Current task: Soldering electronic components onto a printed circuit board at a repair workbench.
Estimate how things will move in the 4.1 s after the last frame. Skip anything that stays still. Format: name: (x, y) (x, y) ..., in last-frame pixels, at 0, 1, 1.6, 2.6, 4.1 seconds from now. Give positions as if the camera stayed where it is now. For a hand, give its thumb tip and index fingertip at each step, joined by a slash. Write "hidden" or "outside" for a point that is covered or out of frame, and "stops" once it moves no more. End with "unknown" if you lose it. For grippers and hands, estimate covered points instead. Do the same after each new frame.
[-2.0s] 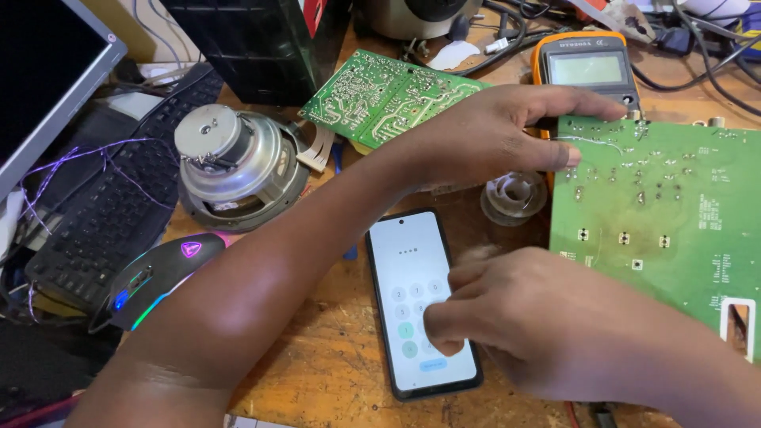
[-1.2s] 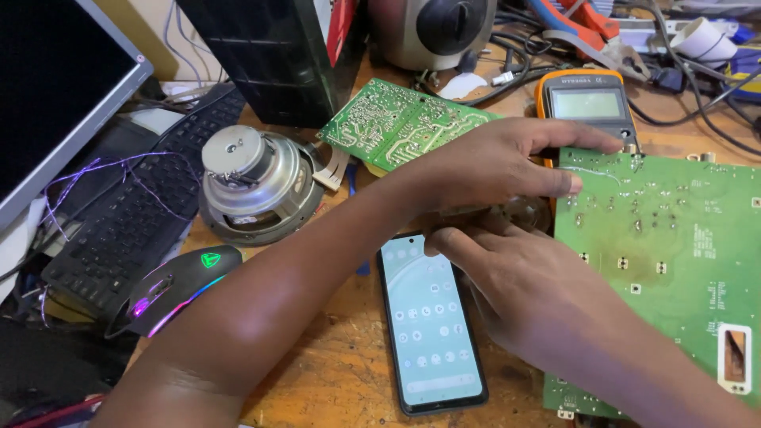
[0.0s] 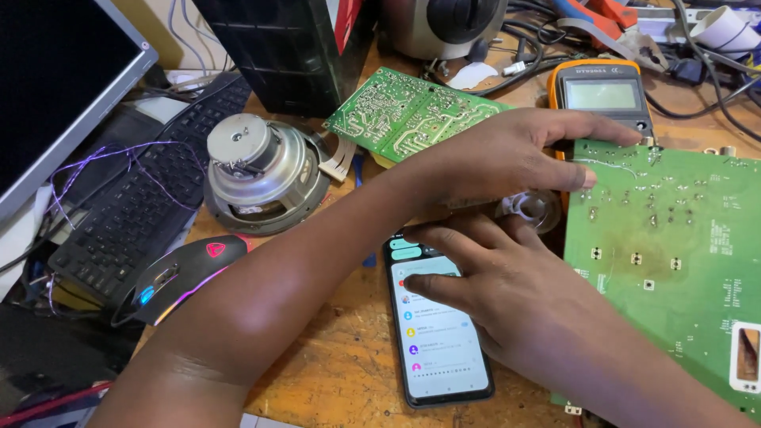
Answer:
right hand: (474, 323)/(407, 289) (473, 291)/(435, 278) (508, 299)/(464, 306) (506, 318)/(469, 320) (510, 326)/(485, 327)

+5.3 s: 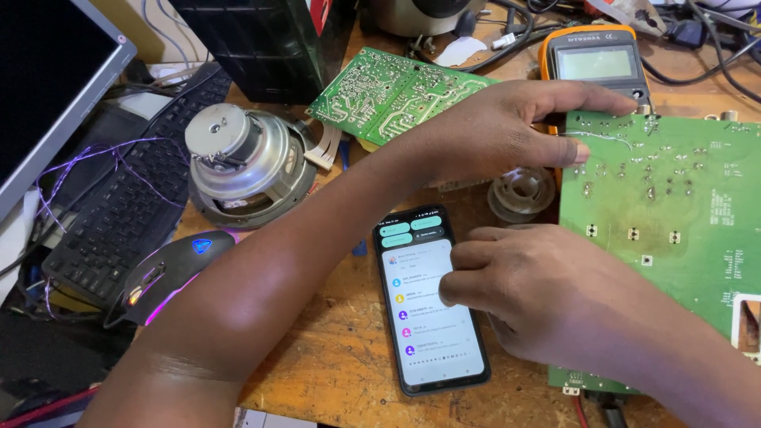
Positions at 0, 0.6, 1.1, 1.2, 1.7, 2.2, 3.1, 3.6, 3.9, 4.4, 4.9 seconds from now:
right hand: (500, 313)/(473, 312) (509, 362)/(454, 381) (485, 314)/(456, 310) (474, 298)/(438, 288) (479, 310)/(435, 300) (485, 268)/(433, 247) (499, 266)/(438, 247) (491, 305)/(442, 300) (482, 320)/(442, 333) (468, 340)/(436, 349) (492, 323)/(448, 331)

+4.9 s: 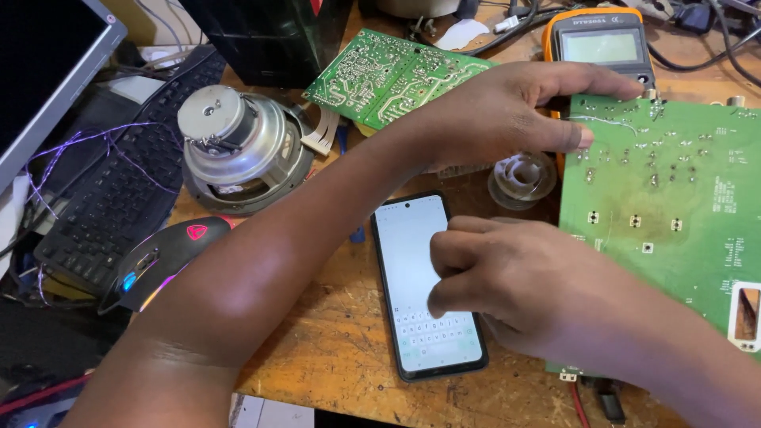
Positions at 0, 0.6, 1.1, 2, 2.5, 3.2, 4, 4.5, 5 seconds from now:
large green circuit board: (678, 243) (676, 244) (676, 241) (676, 241) (675, 241) (676, 241) (675, 242) (654, 255) (693, 261)
left hand: (589, 139)/(642, 91) (589, 139)/(641, 93) (589, 139)/(642, 91) (588, 139)/(642, 90) (590, 141)/(639, 91) (591, 139)/(641, 90) (585, 139)/(642, 91) (596, 136)/(629, 94) (580, 119)/(583, 113)
right hand: (493, 310)/(448, 317) (514, 292)/(494, 300) (514, 285)/(496, 299) (500, 282)/(457, 290) (509, 259)/(450, 234) (506, 246)/(457, 239) (499, 325)/(453, 338) (583, 198)/(530, 236) outside

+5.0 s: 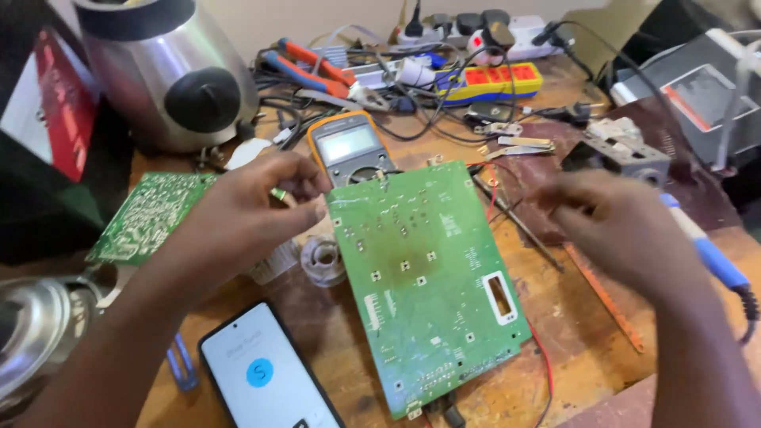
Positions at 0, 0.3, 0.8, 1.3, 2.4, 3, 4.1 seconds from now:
large green circuit board: (428, 283) (429, 278) (423, 283) (423, 283) (410, 288) (405, 300) (408, 292)
red alligator clip with lead: (474, 170) (474, 170) (474, 170) (474, 170) (463, 165) (438, 175) (388, 141)
thin piece of solder wire: (347, 201) (353, 199) (332, 187) hidden hidden (297, 210) (299, 208)
left hand: (321, 212)/(324, 205) (325, 216)/(343, 199) (301, 198)/(308, 196) (281, 223)/(317, 204) (315, 237)/(315, 203) (310, 241)/(342, 210) (319, 237)/(347, 206)
right hand: (556, 211)/(530, 203) (538, 228)/(531, 219) (558, 259)/(533, 239) (506, 175)/(491, 156) (478, 150)/(482, 120) (444, 179)/(436, 172) (384, 145)/(375, 142)

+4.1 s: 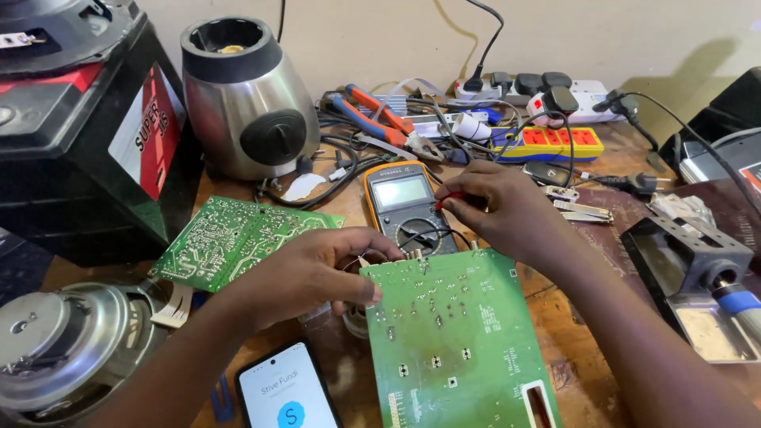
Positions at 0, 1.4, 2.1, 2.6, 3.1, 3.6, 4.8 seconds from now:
red alligator clip with lead: (449, 199) (506, 212) stops
thin piece of solder wire: (358, 260) hidden (356, 245) stops
left hand: (374, 295)/(403, 263) (379, 266)/(396, 240) (363, 271)/(388, 242) stops
right hand: (445, 203)/(436, 199) (550, 237)/(533, 221) (547, 296)/(524, 278) stops

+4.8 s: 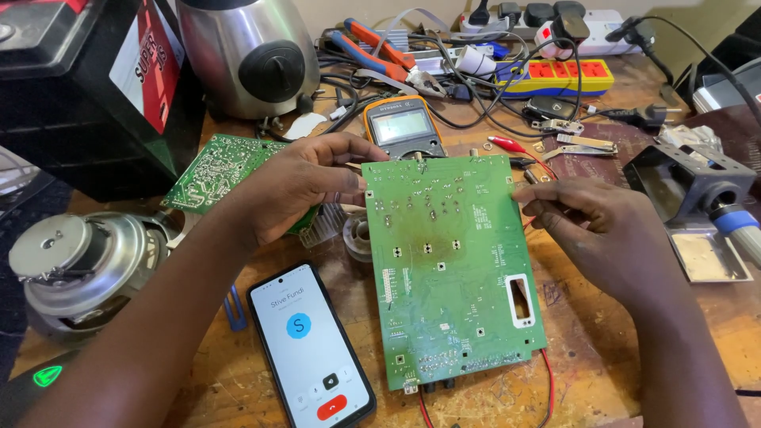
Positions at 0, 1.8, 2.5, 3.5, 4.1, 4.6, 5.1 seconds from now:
blue and grey soldering iron: (748, 243) (682, 128) (565, 111) (563, 130) (563, 131) (565, 135) (565, 140)
thin piece of solder wire: (354, 165) (424, 159) hidden (430, 174) (429, 175) (427, 177) (425, 184)
left hand: (361, 186)/(386, 163) (406, 177)/(428, 179) (423, 169)/(420, 174) (418, 170)/(420, 176) (415, 168)/(416, 179) (417, 172)/(415, 181) (407, 183)/(415, 183)
right hand: (538, 211)/(519, 195) (717, 118)/(692, 106) (585, 87)/(571, 98) (584, 103)/(566, 114) (588, 106)/(569, 116) (589, 110)/(571, 117) (592, 118)/(567, 124)

